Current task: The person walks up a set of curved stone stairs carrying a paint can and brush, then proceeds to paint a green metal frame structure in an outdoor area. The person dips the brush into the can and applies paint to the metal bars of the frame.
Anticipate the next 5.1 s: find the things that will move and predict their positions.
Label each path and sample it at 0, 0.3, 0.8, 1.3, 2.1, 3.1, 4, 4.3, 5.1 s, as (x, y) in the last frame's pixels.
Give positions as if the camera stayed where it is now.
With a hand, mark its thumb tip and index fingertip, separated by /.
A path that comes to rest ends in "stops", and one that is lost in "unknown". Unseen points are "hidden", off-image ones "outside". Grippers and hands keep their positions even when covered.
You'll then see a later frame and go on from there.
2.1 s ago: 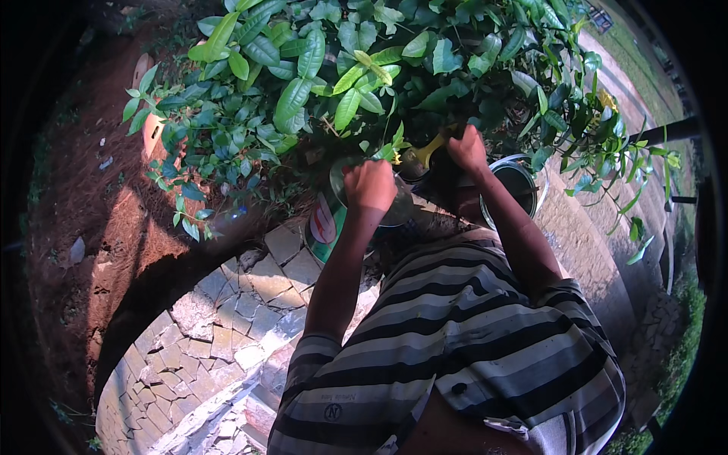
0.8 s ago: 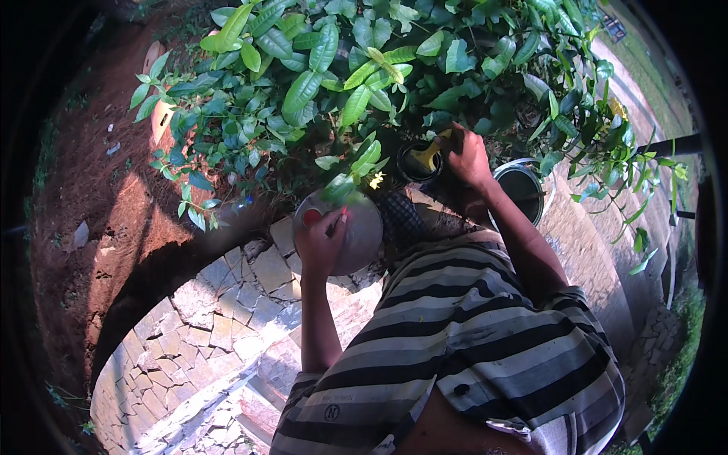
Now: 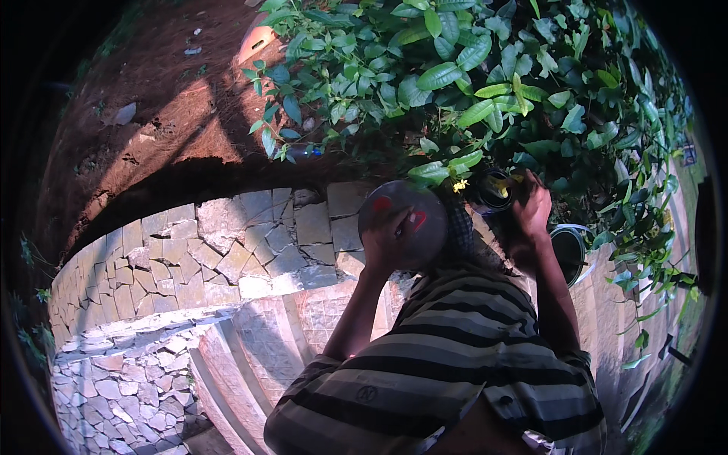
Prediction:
yellow-handled paintbrush: (502, 185) (502, 186) (500, 186) (502, 186) (525, 179) (515, 177) (505, 191) (507, 192) (501, 203)
green metal can with red cap and handle: (404, 224) (404, 224) (404, 224) (403, 224) (402, 222) (401, 223) (401, 224) (403, 224) (388, 213)
left hand: (410, 217)/(410, 209) (408, 216)/(407, 207) (403, 216)/(404, 210) (400, 216)/(402, 211) (398, 217)/(399, 211) (394, 217)/(395, 209) (395, 216)/(397, 211) (408, 212)/(409, 204) (490, 170)/(490, 163)
right hand: (514, 185)/(521, 170) (516, 186)/(523, 172) (515, 188)/(525, 170) (511, 187)/(522, 169) (565, 170)/(559, 180) (534, 168)/(538, 166) (516, 196)/(522, 189) (521, 198)/(527, 190) (505, 236)/(500, 217)

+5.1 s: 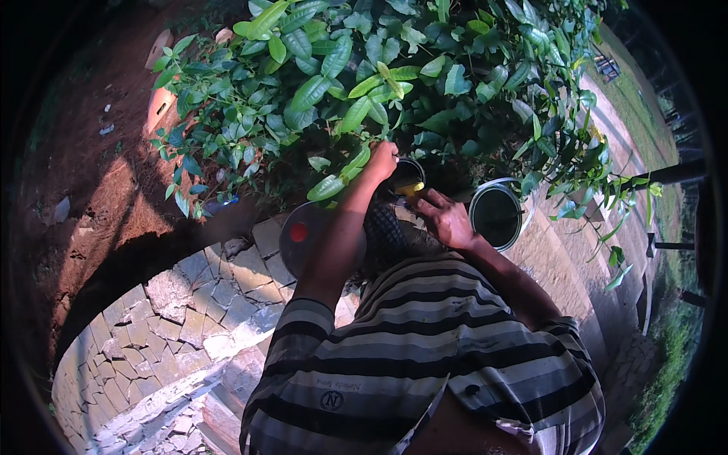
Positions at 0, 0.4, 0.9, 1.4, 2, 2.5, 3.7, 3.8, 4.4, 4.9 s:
yellow-handled paintbrush: (411, 189) (412, 190) (417, 196) (420, 200) (429, 182) (420, 188) (430, 197) (433, 199) (432, 196) (425, 182)
right hand: (425, 218)/(415, 202) (425, 218)/(416, 201) (432, 221)/(424, 205) (444, 230)/(433, 209) (453, 180)/(456, 173) (443, 205)/(447, 200) (445, 208)/(438, 193) (456, 218)/(456, 203) (454, 217)/(449, 207) (448, 203)/(441, 188)

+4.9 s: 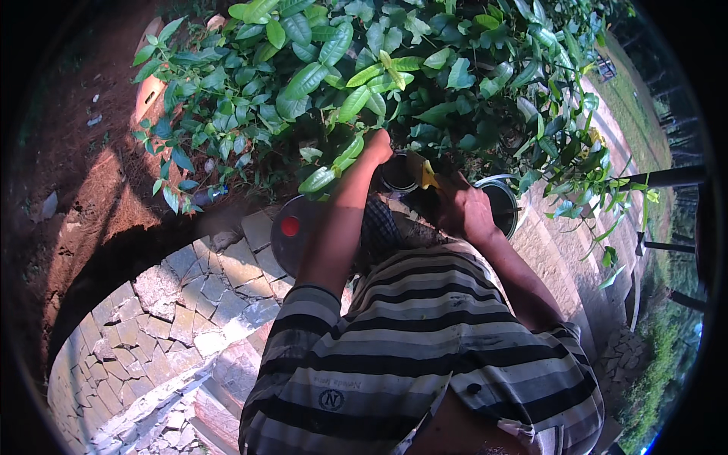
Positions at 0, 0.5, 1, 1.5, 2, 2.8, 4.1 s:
yellow-handled paintbrush: (428, 176) (433, 198) (429, 190) (436, 196) (429, 215) (502, 226) (519, 228)
left hand: (387, 148)/(384, 146) (396, 156)/(388, 150) (394, 155)/(385, 152) (387, 155)/(379, 151) (389, 155)/(382, 149) (398, 134)/(398, 134) (484, 262)/(483, 258)
right hand: (450, 199)/(443, 184) (463, 238)/(455, 223) (445, 228)/(437, 207) (450, 223)/(445, 200) (446, 236)/(450, 234) (527, 247)/(505, 245) (528, 243)/(541, 217)

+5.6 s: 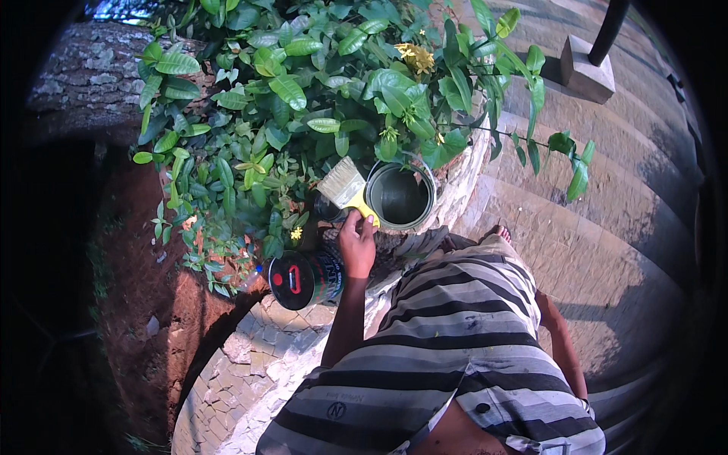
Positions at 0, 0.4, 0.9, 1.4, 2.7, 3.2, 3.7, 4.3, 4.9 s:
yellow-handled paintbrush: (355, 197) (354, 197) (363, 195) (367, 203) (379, 202) (357, 235) (278, 321) (266, 326) (253, 315)
checkered cloth rag: (333, 242) (333, 242) (333, 242) (333, 242) (333, 242) (333, 242) (339, 255) (311, 318) (246, 329)
left hand: (368, 218)/(367, 215) (366, 211)/(365, 212) (372, 220)/(365, 213) (384, 226)/(382, 223) (380, 233)/(398, 219) (364, 265)/(383, 249) (294, 336)/(303, 328) (277, 337)/(281, 336) (273, 322)/(268, 321)
right hand: (519, 306)/(519, 290) (541, 329)/(535, 318) (523, 361)/(518, 351) (521, 359)/(515, 349) (539, 341)/(535, 330) (439, 255)/(434, 247) (367, 272)/(364, 254) (328, 293)/(324, 291) (244, 322)/(237, 305)

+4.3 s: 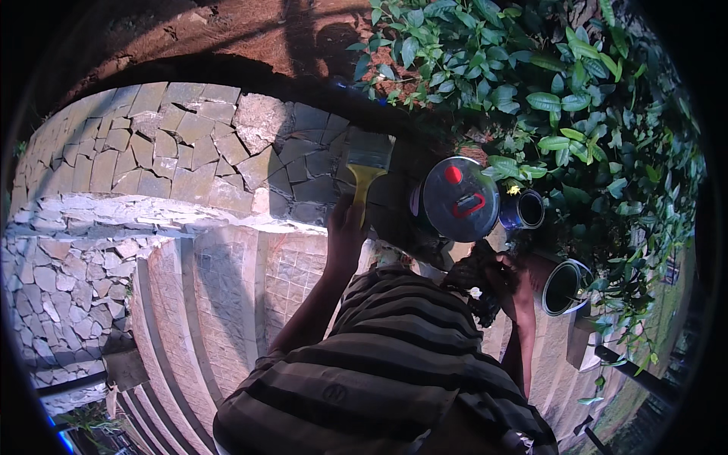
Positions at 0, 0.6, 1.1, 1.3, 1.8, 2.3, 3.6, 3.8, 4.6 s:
yellow-handled paintbrush: (365, 174) (364, 142) (359, 148) (358, 144) (362, 131) (359, 133) (363, 121) (362, 122) (359, 127)
checkered cloth rag: (477, 280) (386, 165) (368, 141) (374, 136) (386, 145) (369, 141) (374, 132) (373, 130) (378, 126)
left hand: (360, 202)/(362, 206) (382, 186)/(365, 168) (385, 180)/(359, 158) (378, 170)/(358, 152) (364, 157)/(369, 156) (366, 162)/(378, 162) (375, 173)/(371, 168) (382, 176)/(381, 168) (372, 170)/(380, 171)
right hand: (488, 269)/(486, 262) (383, 149)/(402, 124) (370, 119)/(366, 131) (376, 115)/(367, 126) (386, 131)/(382, 138) (368, 118)/(362, 133) (369, 113)/(365, 123) (363, 116)/(363, 126) (368, 113)/(367, 117)

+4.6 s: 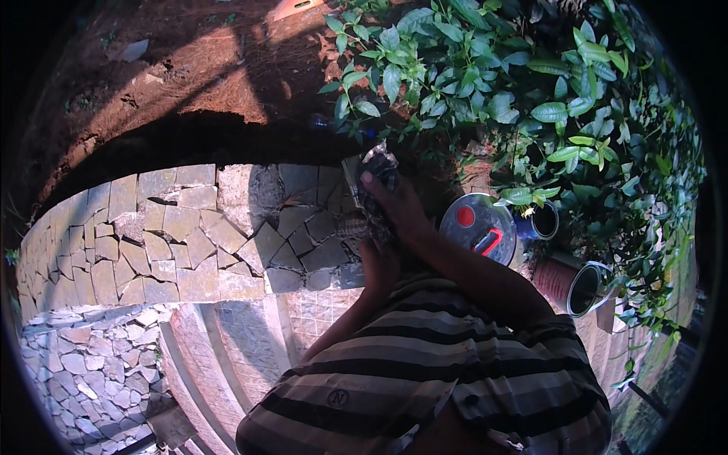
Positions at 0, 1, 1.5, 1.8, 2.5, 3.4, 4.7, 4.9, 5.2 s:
yellow-handled paintbrush: (355, 182) (367, 188) (370, 195) (352, 183) (348, 198) (339, 189) (341, 189) (347, 189) (351, 193)
checkered cloth rag: (378, 188) (385, 189) (386, 193) (377, 185) (420, 177) (416, 181) (403, 188) (401, 189) (397, 188)
left hand: (380, 229)/(388, 224) (373, 217)/(385, 226) (375, 223)/(388, 225) (387, 232)/(388, 224) (347, 222)/(373, 237) (332, 215)/(361, 226) (345, 209)/(365, 212) (343, 211)/(362, 220) (349, 216)/(368, 225)
right hand: (364, 177)/(363, 176) (385, 174)/(368, 191) (375, 177)/(369, 184) (365, 181)/(368, 185) (414, 154)/(403, 167) (423, 152)/(402, 160) (425, 169)/(399, 163) (423, 169)/(395, 166) (402, 188)/(384, 184)

